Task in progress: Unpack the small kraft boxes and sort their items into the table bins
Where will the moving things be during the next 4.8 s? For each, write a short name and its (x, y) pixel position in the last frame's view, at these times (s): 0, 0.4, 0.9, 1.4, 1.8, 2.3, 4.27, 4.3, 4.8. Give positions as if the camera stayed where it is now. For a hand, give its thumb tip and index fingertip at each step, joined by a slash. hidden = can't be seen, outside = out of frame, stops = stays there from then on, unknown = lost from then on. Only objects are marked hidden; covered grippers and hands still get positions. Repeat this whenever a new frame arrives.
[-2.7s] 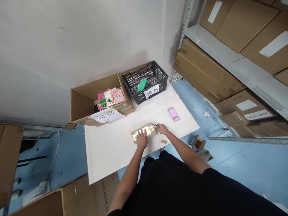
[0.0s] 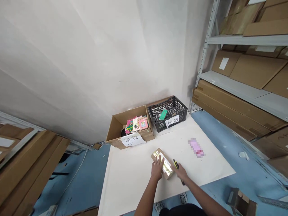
small taped kraft box: (162, 163) (161, 168) (162, 167) (162, 166) (163, 167) (162, 167) (158, 164) (157, 164) (156, 166)
yellow and black utility knife: hidden (174, 156) (179, 162) (178, 162) (177, 161) (179, 168) (185, 159) stops
left hand: (160, 176)/(163, 159) (162, 177)/(160, 165) (165, 182)/(163, 165) (165, 182)/(163, 165) (163, 181)/(163, 165) (162, 180)/(162, 165) (155, 165)/(150, 167) (155, 165)/(150, 167) (156, 167)/(154, 170)

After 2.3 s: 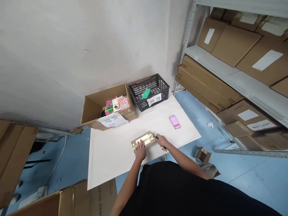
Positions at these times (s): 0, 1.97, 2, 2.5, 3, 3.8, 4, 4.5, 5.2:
small taped kraft box: (144, 142) (141, 139) (141, 139) (142, 141) (141, 144) (139, 144) (139, 144) (138, 144) (132, 144)
yellow and black utility knife: (158, 140) (165, 133) stops
clear cushioning wrap: hidden hidden hidden hidden hidden (133, 146) (133, 146) (133, 146) (127, 147)
left hand: (144, 151)/(144, 140) (138, 141)/(133, 143) (138, 141)/(133, 143) (138, 142)/(137, 145) unknown
right hand: (156, 140)/(156, 138) (142, 136)/(147, 129) (143, 136)/(148, 129) (141, 136)/(143, 133) (138, 138)/(141, 136) (140, 143)/(141, 140) (143, 144)/(147, 138) (139, 144)/(137, 134) (130, 150)/(128, 143)

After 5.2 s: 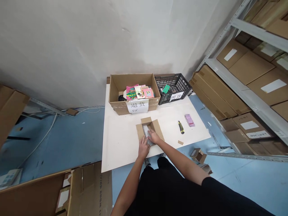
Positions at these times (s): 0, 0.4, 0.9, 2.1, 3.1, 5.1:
small taped kraft box: (150, 132) (146, 137) (145, 134) (129, 134) stops
clear cushioning wrap: (148, 133) (145, 137) (144, 139) (155, 130) (151, 130) (160, 135)
left hand: (149, 146)/(150, 148) (145, 152)/(146, 153) (142, 149)/(143, 150) (154, 140)/(155, 134) (149, 143)/(149, 136) (148, 144)/(145, 139)
right hand: (149, 137)/(147, 130) (144, 146)/(141, 136) (144, 136)/(141, 135) (161, 143)/(156, 135) (156, 144)/(152, 136) unknown

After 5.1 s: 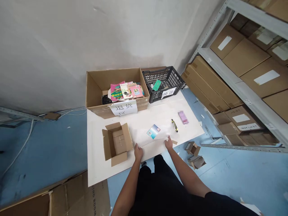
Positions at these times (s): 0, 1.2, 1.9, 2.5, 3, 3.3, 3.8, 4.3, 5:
clear cushioning wrap: (153, 137) (157, 138) (157, 138) (157, 138) (157, 138) (157, 138) (157, 138) (156, 138) (163, 132)
small blue picture booklet: (153, 131) (155, 131) (166, 111) (165, 109) (157, 107) (148, 109) (136, 93) stops
left hand: (140, 148)/(137, 143) (156, 132)/(153, 131) (170, 118)/(163, 110) (176, 117)/(168, 108) (172, 115)/(165, 108) (155, 114)/(147, 107) (131, 98)/(124, 92) (147, 152)/(145, 147) (165, 143)/(164, 137)

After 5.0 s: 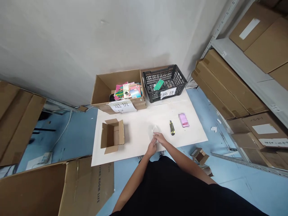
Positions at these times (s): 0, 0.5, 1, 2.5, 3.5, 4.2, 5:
small taped kraft box: (112, 135) (114, 136) (116, 137) (261, 192) (215, 166) stops
clear cushioning wrap: (156, 133) (129, 128) (111, 140) (259, 188) hidden hidden hidden
left hand: (156, 144)/(157, 138) (119, 146)/(120, 140) (115, 154)/(117, 148) (235, 176)/(249, 178) (155, 162)/(159, 154) outside (63, 203)/(60, 199)
right hand: (154, 135)/(153, 134) (131, 131)/(132, 129) (112, 148)/(110, 145) (242, 196)/(250, 190) (167, 156)/(165, 147) (63, 212)/(48, 211) (71, 177)/(67, 175)

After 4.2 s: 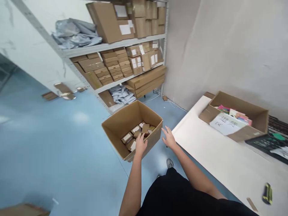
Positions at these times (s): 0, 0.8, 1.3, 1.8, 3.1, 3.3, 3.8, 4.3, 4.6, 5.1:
small kraft box with yellowish tape and white label: (152, 129) (152, 129) (151, 127) (153, 131) (148, 125) (161, 121) (213, 150) (224, 143) (225, 146) (229, 143)
left hand: (146, 140)/(145, 134) (144, 131)/(142, 128) (149, 130)/(148, 128) (150, 133)/(150, 129) (144, 130)/(146, 120) (157, 124)/(161, 114) (209, 152)/(214, 142) (219, 142)/(218, 134) (221, 142)/(226, 139) (223, 148)/(227, 149)
right hand: (163, 137)/(162, 129) (152, 124)/(151, 121) (152, 129)/(153, 126) (153, 134)/(154, 129) (151, 128)/(146, 120) (166, 126)/(162, 116) (217, 158)/(216, 144) (220, 152)/(230, 144) (223, 152)/(236, 147) (232, 156)/(233, 147)

